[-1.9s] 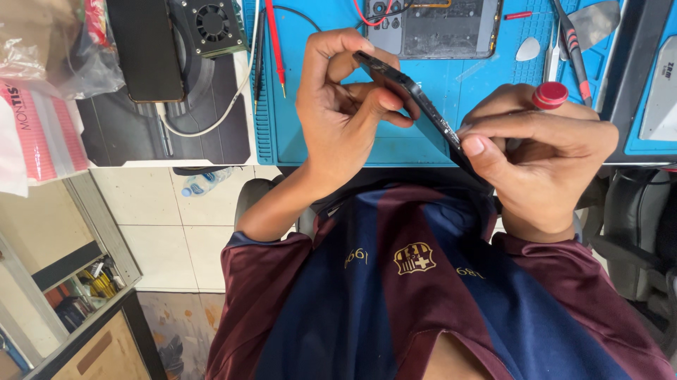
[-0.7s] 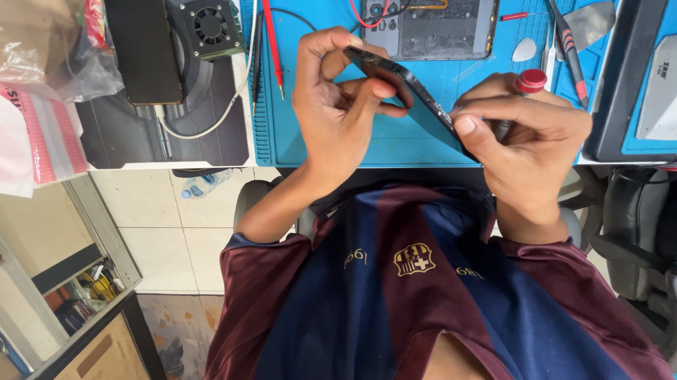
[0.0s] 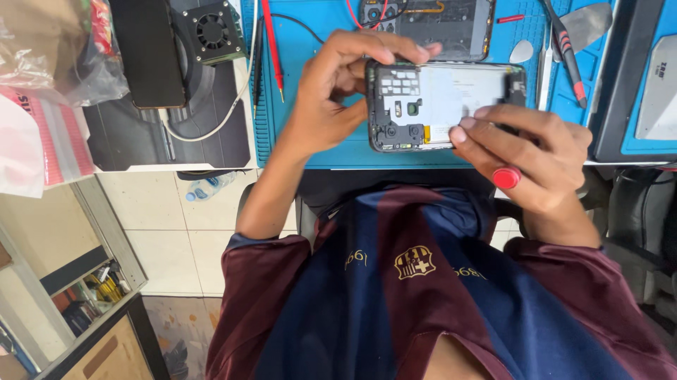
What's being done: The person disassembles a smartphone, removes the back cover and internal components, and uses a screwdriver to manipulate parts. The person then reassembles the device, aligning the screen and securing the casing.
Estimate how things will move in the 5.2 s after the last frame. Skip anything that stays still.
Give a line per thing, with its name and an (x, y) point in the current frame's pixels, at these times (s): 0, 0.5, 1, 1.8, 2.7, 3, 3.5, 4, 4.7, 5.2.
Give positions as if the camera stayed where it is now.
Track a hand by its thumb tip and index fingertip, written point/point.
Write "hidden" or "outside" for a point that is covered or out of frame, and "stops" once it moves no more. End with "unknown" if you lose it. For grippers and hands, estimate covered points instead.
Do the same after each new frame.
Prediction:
opened smartphone body: (444, 107) (440, 110) (440, 114) (427, 117) (420, 115) stops
red-capped screwdriver: (505, 175) (456, 142) (497, 104) (460, 69) (420, 86) (423, 77) (414, 76) (419, 76) (438, 74) (435, 84)
black motherboard cover plate: (398, 107) (399, 109) (386, 117) stops
left hand: (403, 100)/(395, 55) (396, 142)/(408, 69) (396, 151)/(402, 69) (397, 147)/(395, 76) (393, 148)/(396, 82) (396, 147)/(393, 79) (393, 129)/(396, 77) (395, 106)/(399, 83) (399, 102)/(396, 93) (389, 96)/(382, 89)
right hand: (451, 126)/(454, 132) (448, 128)/(442, 124) (464, 117)/(467, 78) (438, 71)/(443, 30) (408, 91)/(420, 51) (412, 86)/(397, 58) (405, 77)/(400, 40) (416, 77)/(410, 40) (426, 75)/(443, 27) (427, 85)/(440, 37)

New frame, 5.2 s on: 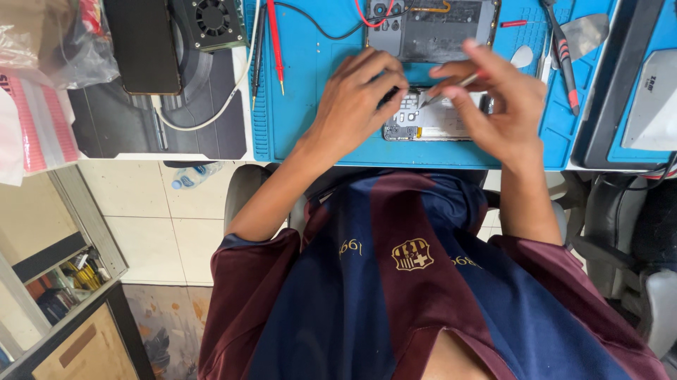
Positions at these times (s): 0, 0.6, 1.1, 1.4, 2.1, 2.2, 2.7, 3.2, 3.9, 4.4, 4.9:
red-capped screwdriver: (457, 85) (439, 105) (433, 112) (436, 106) (442, 102) (441, 102) (464, 101) (448, 117) (435, 126) (438, 135) (441, 135)
left hand: (404, 95)/(398, 87) (375, 90)/(373, 83) (357, 73)/(367, 67) (391, 101)/(397, 90) (414, 119)/(415, 108) (413, 119)/(416, 106) (413, 117)/(412, 111) (364, 79)/(363, 75) (363, 80)/(364, 70) (355, 68)/(362, 56) (407, 144)/(411, 115)
right hand: (446, 86)/(468, 38) (425, 110)/(440, 68) (435, 131)/(435, 87) (438, 107)/(437, 72) (441, 95)/(448, 54) (444, 102)/(451, 59) (456, 98)/(483, 60) (437, 121)/(447, 85) (427, 137)/(438, 106) (421, 149)/(423, 111) (432, 139)/(434, 111)

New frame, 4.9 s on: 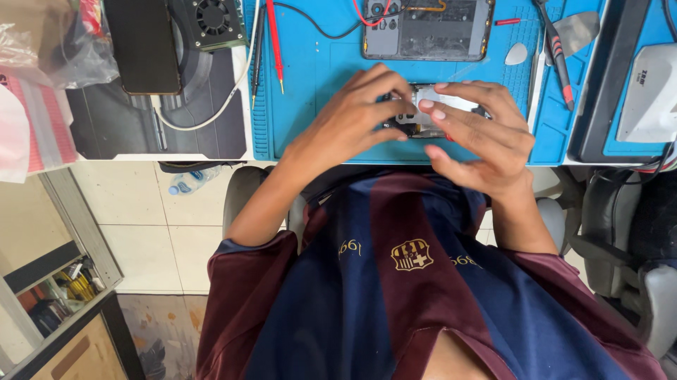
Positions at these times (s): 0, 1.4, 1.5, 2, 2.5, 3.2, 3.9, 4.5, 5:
red-capped screwdriver: (439, 133) (436, 126) (434, 130) (427, 129) (420, 128) (428, 130) (429, 109) (418, 103) (412, 97)
left hand: (405, 143)/(409, 115) (367, 89)/(364, 84) (365, 88)/(362, 83) (374, 113)/(381, 90) (394, 147)/(415, 107) (397, 150)/(403, 130) (371, 92)/(369, 87) (355, 77)/(363, 64) (357, 75)/(367, 56)
right hand: (430, 137)/(432, 110) (428, 128)/(436, 100) (426, 130)/(431, 102) (422, 143)/(411, 118) (423, 128)/(416, 99) (426, 135)/(430, 104) (418, 112)/(438, 81) (407, 109)/(418, 77) (398, 124)/(391, 90)

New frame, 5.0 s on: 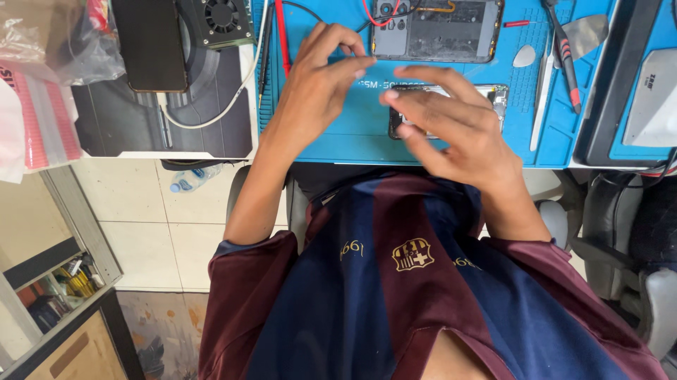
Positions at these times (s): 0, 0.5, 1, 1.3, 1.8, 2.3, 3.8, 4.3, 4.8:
opened smartphone body: (447, 112) (444, 112) (443, 113) (445, 115) (453, 116) (458, 123) stops
red-capped screwdriver: (418, 100) (412, 94) hidden hidden hidden hidden (440, 78) (437, 85) (442, 78)
left hand: (362, 78)/(373, 58) (392, 131)/(398, 106) (394, 125)/(396, 106) (396, 124)/(400, 106) (395, 119)/(399, 103) (398, 124)/(404, 105) (378, 88)/(386, 73) (409, 109)/(416, 87) (409, 104)/(413, 85)
right hand: (402, 126)/(397, 93) (412, 99)/(403, 63) (398, 97)/(399, 66) (403, 98)/(404, 67) (407, 111)/(411, 71) (406, 113)/(406, 80) (434, 79)/(432, 37) (431, 95)/(434, 47) (442, 76)/(449, 25)

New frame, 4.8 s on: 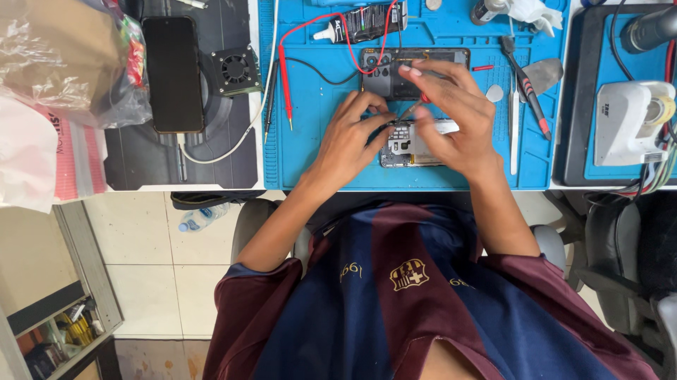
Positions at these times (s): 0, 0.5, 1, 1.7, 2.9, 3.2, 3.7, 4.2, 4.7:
opened smartphone body: (429, 142) (429, 142) (431, 141) (432, 140) (430, 119) (420, 94) (394, 92) (393, 92) (404, 93)
red-capped screwdriver: (413, 108) (425, 102) (450, 116) (439, 113) (467, 81) (477, 71) (444, 85) (452, 91) (459, 98)
black motherboard cover plate: (397, 144) (397, 144) (397, 144) (399, 135) (346, 117) stops
left hand: (391, 133)/(393, 117) (393, 130)/(390, 121) (368, 132)/(370, 110) (389, 163)/(397, 108) (425, 160)/(394, 84) (417, 102)/(413, 81) (397, 93)/(389, 85) (394, 84)/(397, 64) (413, 91)/(407, 73)
right hand: (413, 107)/(411, 67) (412, 108)/(432, 57) (419, 155)/(430, 123) (417, 134)/(423, 128) (415, 144)/(443, 92) (408, 116)/(446, 72) (432, 126)/(431, 97) (438, 126)/(426, 100) (451, 101)/(451, 88)

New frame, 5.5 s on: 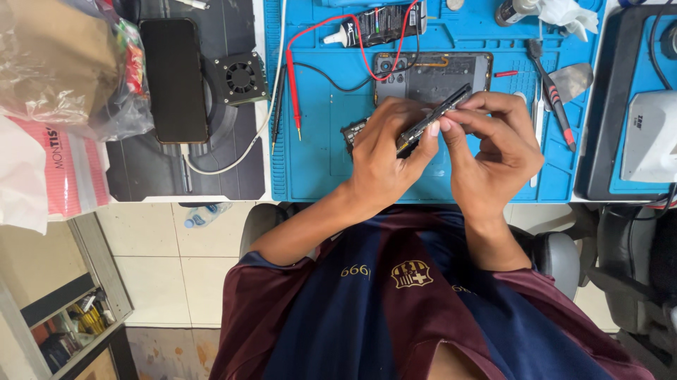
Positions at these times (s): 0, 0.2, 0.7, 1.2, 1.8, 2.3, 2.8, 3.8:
opened smartphone body: (428, 122) (427, 121) (424, 124) (427, 132) (438, 128) (437, 128) (438, 131) (433, 138)
left hand: (438, 123)/(424, 115) (436, 123)/(422, 115) (436, 125)/(421, 112) (440, 133)/(424, 122) (436, 144)/(437, 111) (431, 137)/(423, 115) (432, 144)/(433, 113) (443, 141)/(431, 120)
right hand: (439, 119)/(451, 109) (437, 118)/(450, 108) (442, 120)/(455, 116) (446, 126)/(462, 95) (459, 125)/(471, 107) (457, 126)/(468, 110) (458, 128)/(469, 110) (449, 134)/(462, 111)

